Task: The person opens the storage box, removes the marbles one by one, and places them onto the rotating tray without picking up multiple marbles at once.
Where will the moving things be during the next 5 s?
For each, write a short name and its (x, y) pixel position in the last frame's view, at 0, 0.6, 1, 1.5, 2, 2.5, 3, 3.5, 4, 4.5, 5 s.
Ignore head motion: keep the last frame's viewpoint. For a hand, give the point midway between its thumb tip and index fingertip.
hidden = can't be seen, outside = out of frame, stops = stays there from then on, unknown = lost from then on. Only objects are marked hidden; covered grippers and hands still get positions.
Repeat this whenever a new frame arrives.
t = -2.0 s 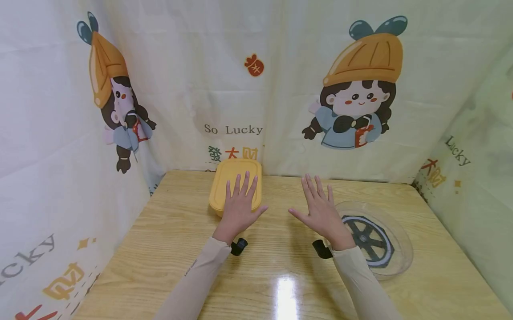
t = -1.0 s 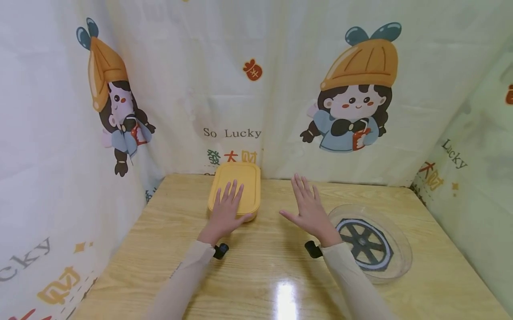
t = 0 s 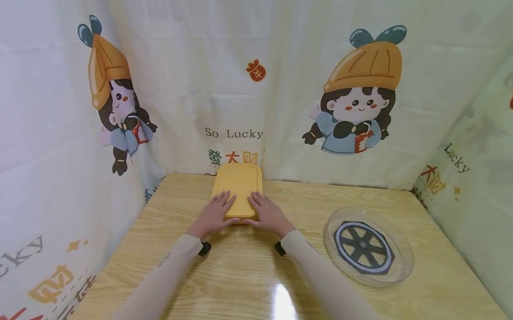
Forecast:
yellow storage box: (238, 200) (244, 204) (252, 207) (259, 212) (266, 215) (276, 221) (280, 222) stops
yellow box lid: (238, 190) (244, 194) (252, 200) (259, 205) (266, 209) (276, 215) (280, 217) stops
left hand: (236, 209) (244, 214) (252, 221) (258, 227) (262, 231) (274, 239) (277, 241) (277, 240) (282, 244) (279, 253) (282, 248)
right hand: (245, 210) (253, 215) (261, 221) (265, 224) (273, 230) (285, 239) (299, 240) stops

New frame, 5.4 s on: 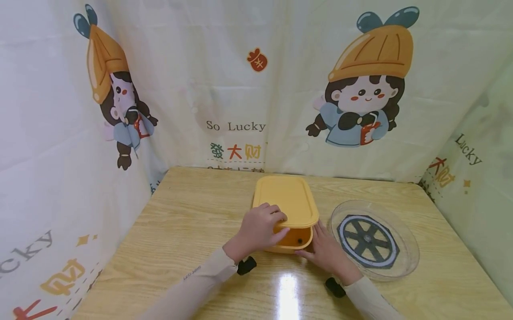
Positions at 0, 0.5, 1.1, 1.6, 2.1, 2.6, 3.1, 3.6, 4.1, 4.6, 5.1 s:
yellow box lid: (285, 201) (279, 184) (245, 161) (221, 173) (216, 191) (216, 198) stops
left hand: (287, 227) (272, 198) (223, 161) (186, 169) (179, 192) (175, 203) (169, 203) (179, 195) (230, 199) (257, 213) (255, 214)

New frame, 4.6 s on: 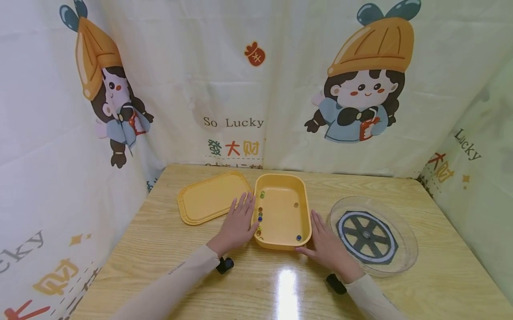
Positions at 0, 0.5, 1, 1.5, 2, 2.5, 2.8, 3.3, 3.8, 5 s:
amber glass marble: (261, 210) (261, 210) (261, 210) (261, 210) (260, 209) (260, 210) (260, 207) (267, 197) (300, 198) (347, 208)
right hand: (303, 233) (308, 217) (273, 195) (261, 204) (260, 210) (259, 211) (260, 208) (267, 200) (301, 201) (349, 209)

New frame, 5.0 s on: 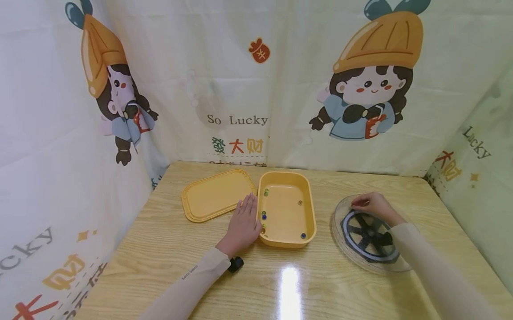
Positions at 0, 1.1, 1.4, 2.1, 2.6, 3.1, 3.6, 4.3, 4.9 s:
green glass marble: (265, 212) (265, 212) (265, 212) (265, 212) (265, 213) (265, 213) (269, 205) (298, 195) (335, 204)
right hand: (354, 208) (336, 187) (301, 185) (263, 208) (264, 215) (264, 216) (269, 207) (298, 198) (335, 205)

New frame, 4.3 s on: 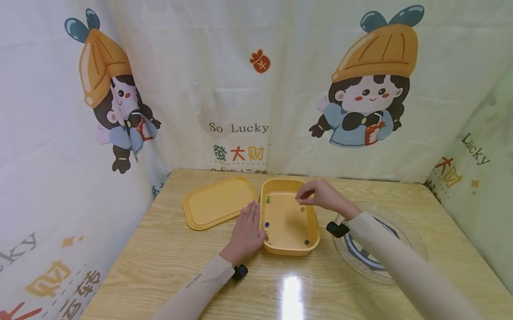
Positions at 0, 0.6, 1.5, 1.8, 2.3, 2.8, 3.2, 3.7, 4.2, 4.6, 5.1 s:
green glass marble: (299, 201) (336, 209) (368, 225) (370, 229) stops
right hand: (298, 204) (336, 211) (370, 229) (372, 233) (373, 233) (366, 214) (323, 202) (282, 197) (272, 199) (270, 201) (268, 205)

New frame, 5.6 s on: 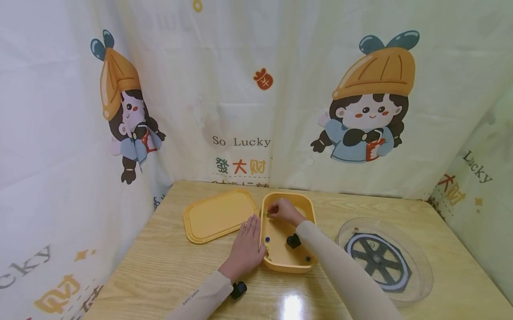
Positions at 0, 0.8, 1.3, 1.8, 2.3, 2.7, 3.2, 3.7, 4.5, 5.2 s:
green glass marble: (269, 215) (268, 218) (273, 212) (308, 210) (352, 219) (375, 226) (381, 239) (384, 247) (383, 247) hidden
right hand: (267, 217) (266, 223) (273, 215) (308, 213) (353, 222) (377, 232) (385, 244) (388, 250) (389, 245) (346, 208)

